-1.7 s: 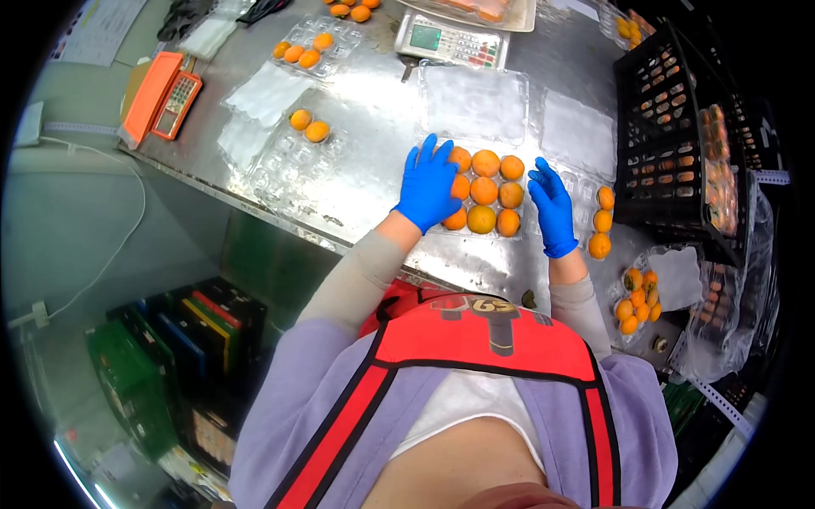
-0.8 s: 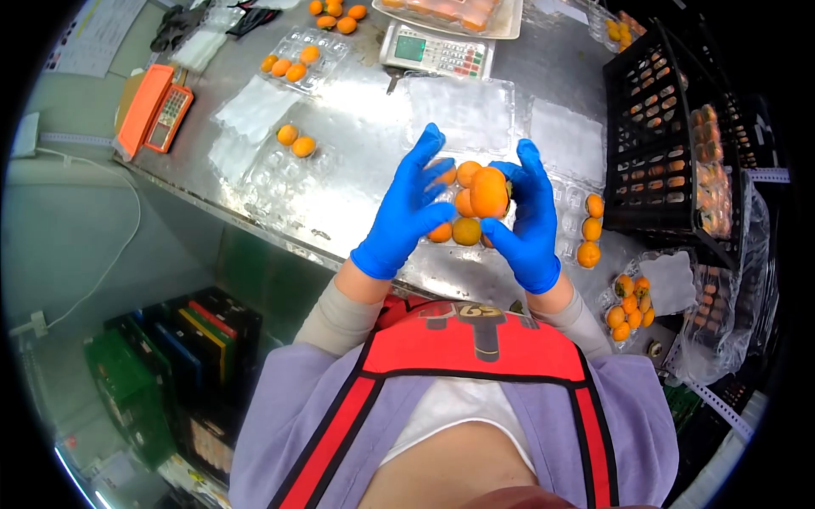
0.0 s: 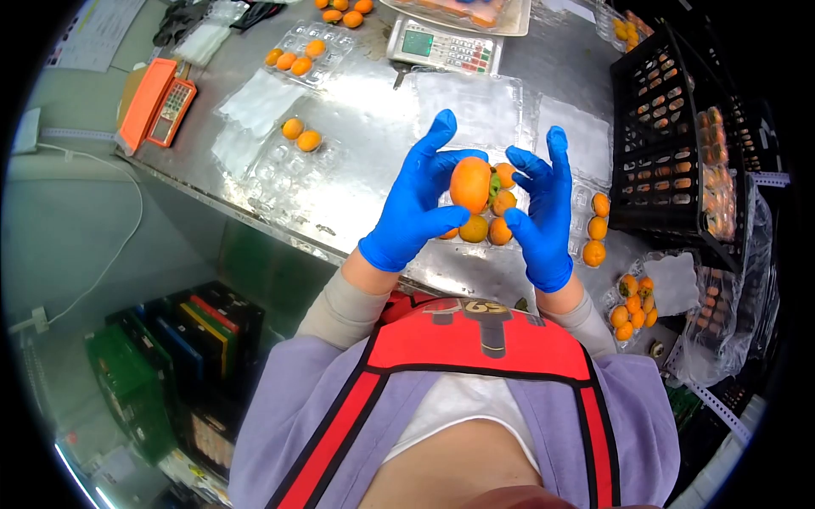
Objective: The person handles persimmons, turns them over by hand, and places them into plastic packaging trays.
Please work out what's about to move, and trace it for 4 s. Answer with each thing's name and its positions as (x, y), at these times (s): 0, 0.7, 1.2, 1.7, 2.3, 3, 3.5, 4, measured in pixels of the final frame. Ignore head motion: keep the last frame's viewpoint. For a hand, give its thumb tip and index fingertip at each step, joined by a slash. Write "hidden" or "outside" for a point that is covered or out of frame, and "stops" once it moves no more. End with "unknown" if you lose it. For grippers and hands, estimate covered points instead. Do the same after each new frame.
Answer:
orange persimmon: (472, 185) (525, 179) (513, 172) (505, 183) (464, 165) (313, 62) (285, 47) (292, 47)
left hand: (469, 217)/(452, 126) (506, 231)/(484, 139) (500, 191)/(474, 121) (478, 171)/(501, 160) (460, 197)/(471, 124) (325, 70)/(303, 53) (298, 45)/(271, 41) (304, 42)/(285, 43)
right hand: (505, 213)/(560, 139) (553, 176)/(489, 151) (515, 195)/(535, 137) (492, 209)/(527, 166) (499, 211)/(548, 145) (518, 162)/(521, 134) (516, 160)/(519, 136) (514, 155)/(516, 133)

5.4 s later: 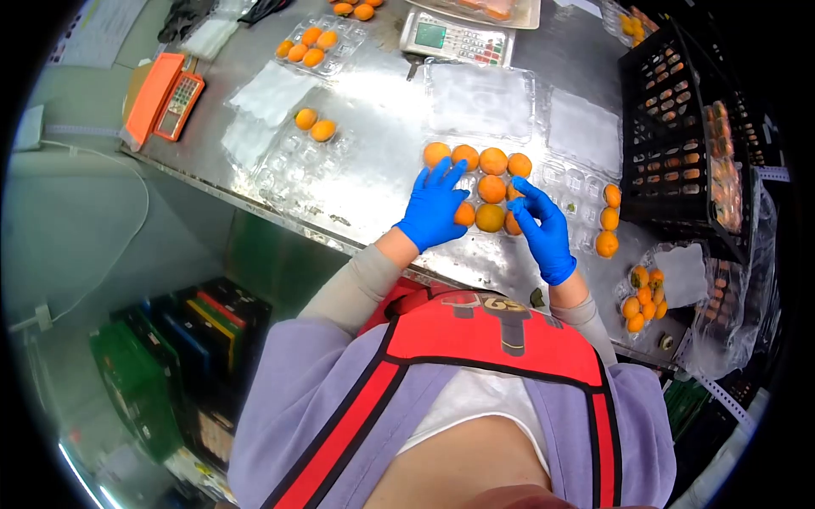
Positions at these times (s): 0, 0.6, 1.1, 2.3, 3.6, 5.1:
orange persimmon: (463, 214) (510, 191) (516, 185) (529, 170) (508, 171) (553, 207)
closed, labelled plastic pack of persimmons: (474, 6) (474, 6) (474, 6) (474, 6) (474, 6) (595, 332)
left hand: (462, 224)/(465, 198) (516, 218)/(511, 158) (514, 197)/(508, 158) (492, 170)/(497, 157) (515, 201)/(497, 125) (551, 231)/(550, 160)
right hand: (517, 212)/(517, 184) (538, 194)/(504, 162) (542, 184)/(505, 169) (559, 170)/(510, 152) (530, 192)/(555, 130) (622, 337)/(605, 321)

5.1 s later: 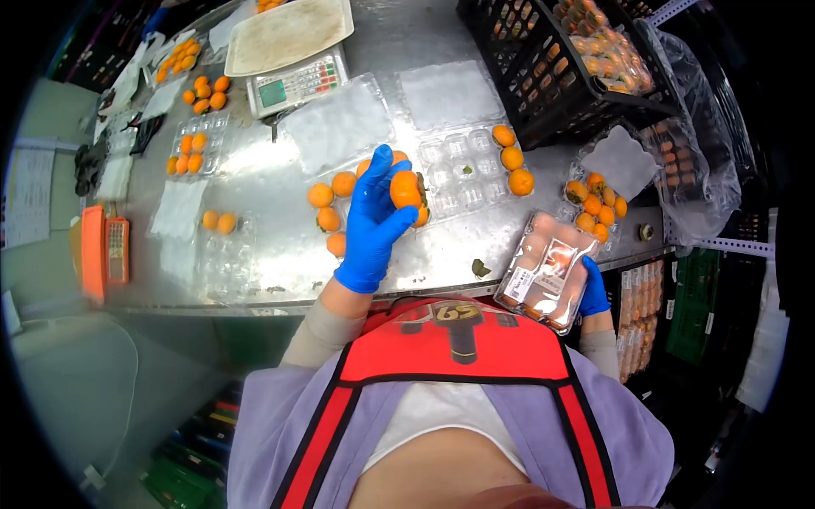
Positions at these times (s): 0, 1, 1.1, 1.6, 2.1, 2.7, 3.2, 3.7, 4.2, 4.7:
orange persimmon: (407, 191) (332, 221) (335, 221) (339, 204) (335, 200) (339, 189) (382, 188) (465, 124) (465, 124) (459, 129)
closed, labelled plastic pack of persimmons: (546, 271) (495, 253) (404, 222) stops
left hand: (415, 213)/(384, 152) (404, 226)/(351, 160) (404, 227)/(355, 161) (389, 229)/(332, 151) (374, 202)/(370, 156) (371, 204)/(350, 167) (404, 210)/(397, 169) (385, 210)/(365, 170) (330, 226)/(301, 199) (313, 227)/(279, 202)
right hand: (587, 258)/(563, 251) (559, 207)/(560, 201) (507, 201)/(498, 182) (392, 221)/(400, 128) (389, 218)/(388, 147) (402, 199)/(401, 143) (402, 215)/(401, 182) (464, 136)/(478, 111) (471, 134)/(474, 108) (476, 134)/(467, 117)

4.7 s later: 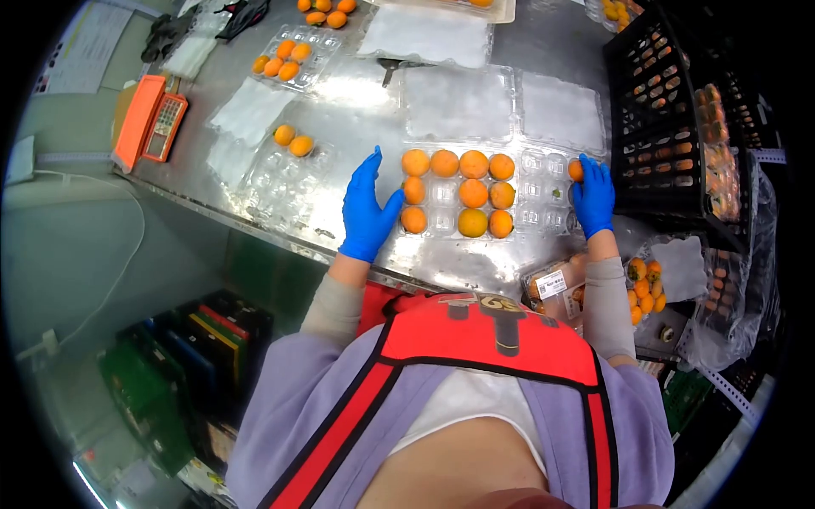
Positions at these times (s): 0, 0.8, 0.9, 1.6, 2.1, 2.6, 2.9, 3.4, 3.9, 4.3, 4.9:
orange persimmon: (413, 190) (414, 189) (424, 187) (469, 192) (492, 187) (478, 179) (481, 184) (494, 187) (491, 191) (484, 181) (495, 189)
left hand: (401, 193)/(378, 153) (423, 200)/(408, 172) (430, 201)/(416, 169) (462, 213)/(473, 153) (452, 175)/(486, 161) (467, 193)/(467, 143) (480, 216)/(460, 134) (485, 220)/(485, 153) (481, 206)/(475, 137) (485, 203)/(478, 153) (487, 212)/(489, 160)
right hand: (581, 177)/(581, 157) (535, 202)/(537, 187) (525, 204)/(525, 186) (496, 199)/(473, 155) (487, 214)/(541, 143) (495, 212)/(530, 144) (526, 178)/(536, 144) (500, 209)/(512, 139) (486, 223)/(532, 151) (509, 194)/(520, 136) (511, 171)/(506, 136)

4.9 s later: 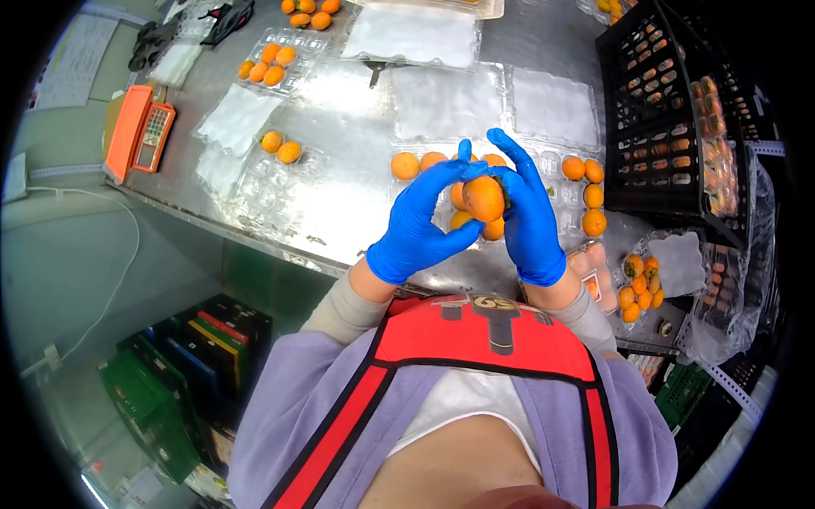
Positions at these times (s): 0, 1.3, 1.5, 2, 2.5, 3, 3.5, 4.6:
orange persimmon: (484, 199) (298, 58) stops
orange persimmon: (406, 226) (406, 226) (406, 226) (406, 226) (406, 226) (407, 225) (407, 225) (476, 189)
left hand: (477, 220)/(478, 168) (309, 63)/(288, 51) (312, 62)/(296, 49) (383, 134)/(370, 108) (411, 234)/(413, 197) (413, 235)/(415, 197) (412, 236)/(415, 199) (477, 223)/(453, 145)
right hand: (501, 178)/(496, 139) (499, 172)/(495, 150) (506, 165)/(500, 146) (500, 179)/(492, 161) (500, 199)/(492, 179) (531, 202)/(527, 184) (568, 178)/(581, 158) (500, 197)/(477, 145)

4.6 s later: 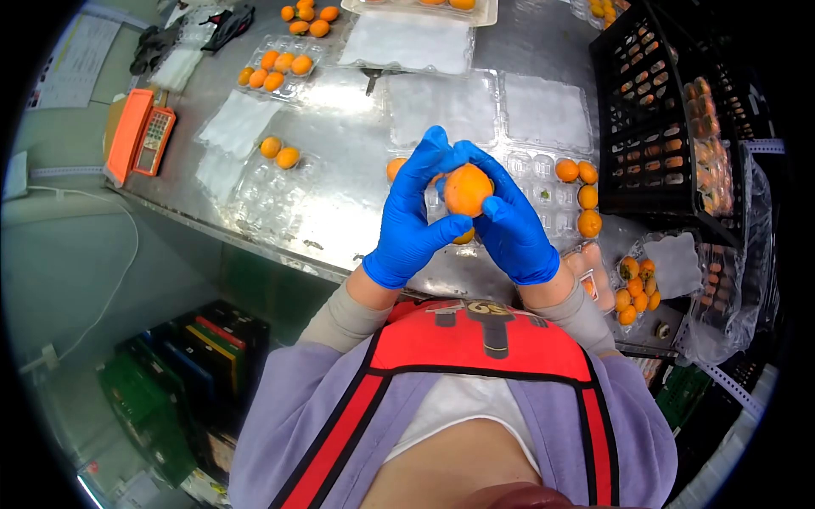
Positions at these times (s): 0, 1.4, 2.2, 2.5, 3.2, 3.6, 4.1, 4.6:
orange persimmon: (467, 191) (462, 190) (465, 195) (465, 204) (461, 197) (462, 192) (453, 185) (290, 81)
left hand: (469, 224)/(445, 148) (465, 210)/(461, 157) (475, 227)/(461, 158) (462, 191)/(455, 151) (417, 154)/(409, 124) (443, 186)/(462, 159) (460, 219)/(447, 150) (303, 84)/(274, 73)
right hand: (490, 197)/(468, 148) (459, 221)/(490, 152) (482, 211)/(474, 150) (484, 211)/(463, 159) (461, 226)/(491, 149) (463, 219)/(496, 151) (467, 204)/(490, 140) (492, 170)/(494, 140)

